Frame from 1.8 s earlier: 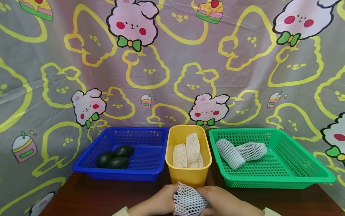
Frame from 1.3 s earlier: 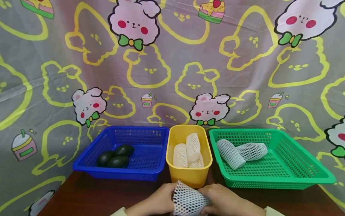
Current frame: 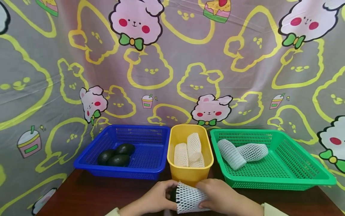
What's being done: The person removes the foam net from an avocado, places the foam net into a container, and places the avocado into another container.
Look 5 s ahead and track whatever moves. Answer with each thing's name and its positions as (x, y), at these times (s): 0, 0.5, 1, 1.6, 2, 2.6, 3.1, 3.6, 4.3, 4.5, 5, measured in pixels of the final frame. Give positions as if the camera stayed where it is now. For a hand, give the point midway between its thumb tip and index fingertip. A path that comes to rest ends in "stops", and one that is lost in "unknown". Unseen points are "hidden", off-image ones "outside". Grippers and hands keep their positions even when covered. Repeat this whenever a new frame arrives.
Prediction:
dark green avocado: (183, 196) (181, 196) (177, 194) (172, 193) (171, 193) (170, 194) stops
white foam net: (193, 198) (194, 198) (200, 196) (208, 191) (207, 182) (195, 147) (188, 141) (182, 143) (181, 148) stops
left hand: (181, 199) (179, 198) (175, 196) (169, 194) (168, 194) (167, 194) stops
right hand: (198, 201) (200, 201) (206, 197) (213, 194) (212, 182) (200, 151) (191, 145) (185, 146) (183, 151) stops

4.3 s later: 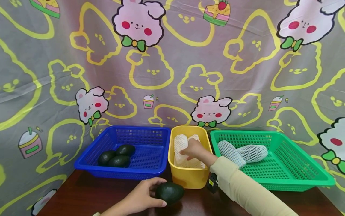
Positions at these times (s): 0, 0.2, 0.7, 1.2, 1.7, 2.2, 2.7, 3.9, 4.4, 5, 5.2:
dark green avocado: (169, 193) (170, 193) (169, 192) (166, 190) (157, 183) (147, 168) (140, 153) (135, 149) (135, 156) (137, 160) (137, 160)
left hand: (167, 193) (167, 193) (165, 192) (162, 190) (153, 184) (142, 168) (136, 154) (133, 151) (134, 157) (136, 162) (135, 163)
right hand: (183, 152) (183, 152) (185, 151) (186, 147) (181, 152) (173, 163) (162, 173) (156, 174) stops

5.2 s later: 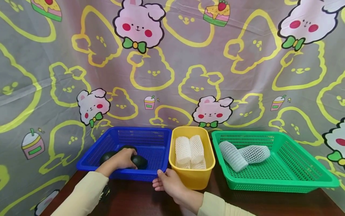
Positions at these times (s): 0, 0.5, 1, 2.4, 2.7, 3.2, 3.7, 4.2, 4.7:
left hand: (136, 164) (137, 165) (138, 163) (138, 158) (142, 158) (157, 166) (185, 182) (216, 194) (227, 187)
right hand: (156, 174) (157, 174) (156, 174) (160, 179) (164, 179) (178, 173) (202, 164) (223, 153) (237, 143)

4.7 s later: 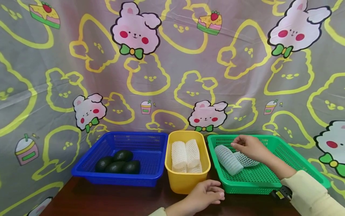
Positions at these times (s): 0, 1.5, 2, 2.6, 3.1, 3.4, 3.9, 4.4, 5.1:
dark green avocado: (249, 160) (249, 160) (247, 157) (248, 155) (248, 153) (248, 151) (247, 148) (243, 148) (235, 158)
white foam net: (247, 160) (247, 160) (243, 158) (243, 155) (244, 153) (244, 152) (243, 149) (240, 148) (232, 157)
left hand: (223, 190) (227, 185) (227, 186) (227, 185) (227, 185) (228, 186) (227, 186) (225, 189) (210, 195)
right hand: (232, 146) (245, 155) (247, 161) unknown

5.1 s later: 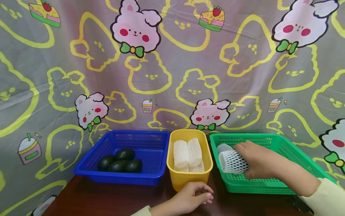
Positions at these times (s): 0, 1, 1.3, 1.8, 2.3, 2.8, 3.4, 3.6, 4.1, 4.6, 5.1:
dark green avocado: (238, 162) (213, 191) (204, 198) (194, 204) stops
white foam net: (234, 162) (209, 191) (200, 198) (190, 204) (188, 205) (188, 205) (188, 204) (189, 204) (192, 205) stops
left hand: (212, 195) (184, 196) (180, 196) (175, 200) (173, 205) (176, 204) (177, 201) (177, 202) (179, 204) (182, 204) (183, 205)
right hand: (239, 164) (214, 193) (204, 202) (193, 209) (191, 211) (191, 210) (189, 209) (191, 208) (199, 208) stops

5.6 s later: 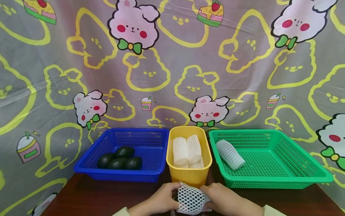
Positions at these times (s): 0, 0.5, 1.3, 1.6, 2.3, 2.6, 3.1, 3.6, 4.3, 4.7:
dark green avocado: (191, 199) (184, 196) (183, 196) (182, 196) (177, 195) (174, 195) (169, 195) stops
white foam net: (193, 199) (193, 198) (193, 198) (195, 198) (200, 196) (205, 193) (207, 183) (194, 153) (186, 158) (186, 163)
left hand: (183, 201) (180, 197) (181, 198) (181, 198) (176, 196) (172, 195) (167, 195) stops
right hand: (201, 205) (205, 202) (199, 200) (200, 199) (206, 197) (210, 195) (214, 183) (203, 154) (193, 156) (192, 164)

